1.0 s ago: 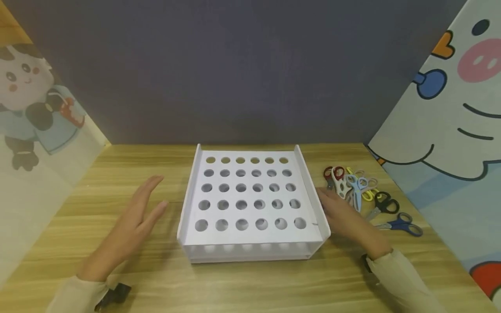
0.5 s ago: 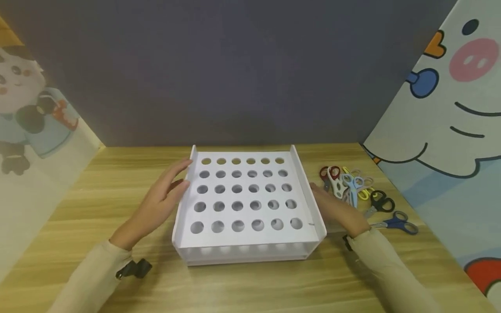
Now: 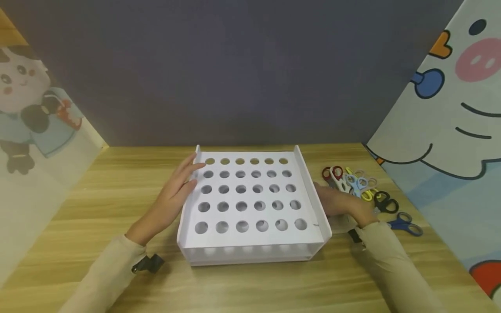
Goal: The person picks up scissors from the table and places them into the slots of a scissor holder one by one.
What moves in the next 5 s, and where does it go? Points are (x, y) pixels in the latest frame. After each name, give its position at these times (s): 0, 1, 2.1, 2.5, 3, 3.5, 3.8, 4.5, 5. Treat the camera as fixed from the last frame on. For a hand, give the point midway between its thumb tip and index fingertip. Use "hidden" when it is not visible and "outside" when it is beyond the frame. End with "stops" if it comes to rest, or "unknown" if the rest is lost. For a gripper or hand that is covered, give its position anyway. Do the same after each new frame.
small pink scissors: hidden (320, 180) (322, 139) (313, 134) (300, 143) (289, 155) stops
right hand: (306, 200) (323, 179) (333, 131) (326, 123) (309, 133) (292, 146) (291, 145) (295, 150) (305, 147)

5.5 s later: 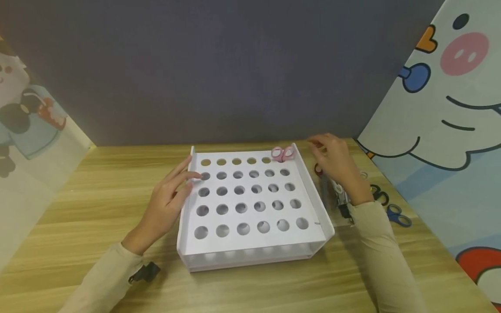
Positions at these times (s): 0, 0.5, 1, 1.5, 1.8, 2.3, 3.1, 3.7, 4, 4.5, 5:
white scissors: (337, 188) (337, 188) (337, 187) (337, 187) (338, 188) (338, 189) (336, 183) (334, 174) (330, 165) (329, 156) (329, 150)
right hand: (312, 143) (330, 152) (330, 163) (329, 166) (328, 166) (327, 167) (329, 162) (331, 157) (329, 152) (328, 145) (330, 137)

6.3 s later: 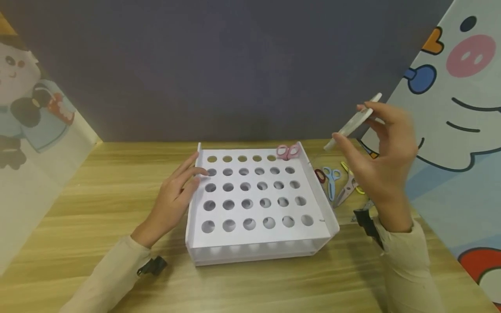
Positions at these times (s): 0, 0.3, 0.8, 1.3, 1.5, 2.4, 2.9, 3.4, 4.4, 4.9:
white scissors: (351, 125) (335, 132) (291, 123) (266, 123) (263, 134) (261, 141) stops
right hand: (354, 116) (346, 120) (298, 117) (265, 119) (264, 130) (269, 144) (297, 148) (308, 154) (314, 168) (313, 179)

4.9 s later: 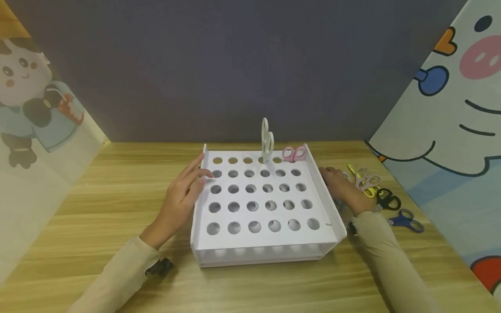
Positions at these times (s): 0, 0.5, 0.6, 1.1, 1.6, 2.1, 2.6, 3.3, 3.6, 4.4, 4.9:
red-handled scissors: (323, 175) (324, 177) (324, 177) (324, 174) (328, 170) (333, 164) (339, 153) (343, 145) (348, 141) (349, 135) (278, 134)
right hand: (319, 181) (321, 178) (321, 177) (323, 171) (325, 167) (332, 160) (341, 148) (349, 140) (356, 135) (364, 130) (284, 128)

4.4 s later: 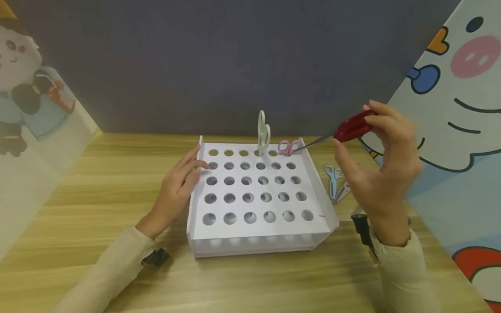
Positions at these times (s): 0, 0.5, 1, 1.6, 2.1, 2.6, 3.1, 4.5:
red-handled scissors: (344, 131) (276, 128) (235, 117) (226, 137) (227, 139) (229, 144) stops
right hand: (359, 126) (282, 123) (235, 113) (226, 128) (235, 142) (244, 135) (283, 156) (350, 159)

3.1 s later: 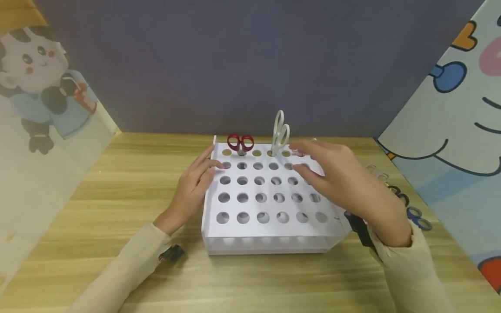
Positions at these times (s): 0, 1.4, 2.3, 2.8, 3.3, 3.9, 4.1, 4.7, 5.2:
long pale mauve scissors: (377, 173) (377, 173) (370, 189) (373, 192) (377, 188) (381, 179) (382, 174) (395, 160) hidden
right hand: (294, 157) (365, 160) (373, 175) (373, 175) (373, 166) (374, 157) (374, 154) (375, 144) (377, 135)

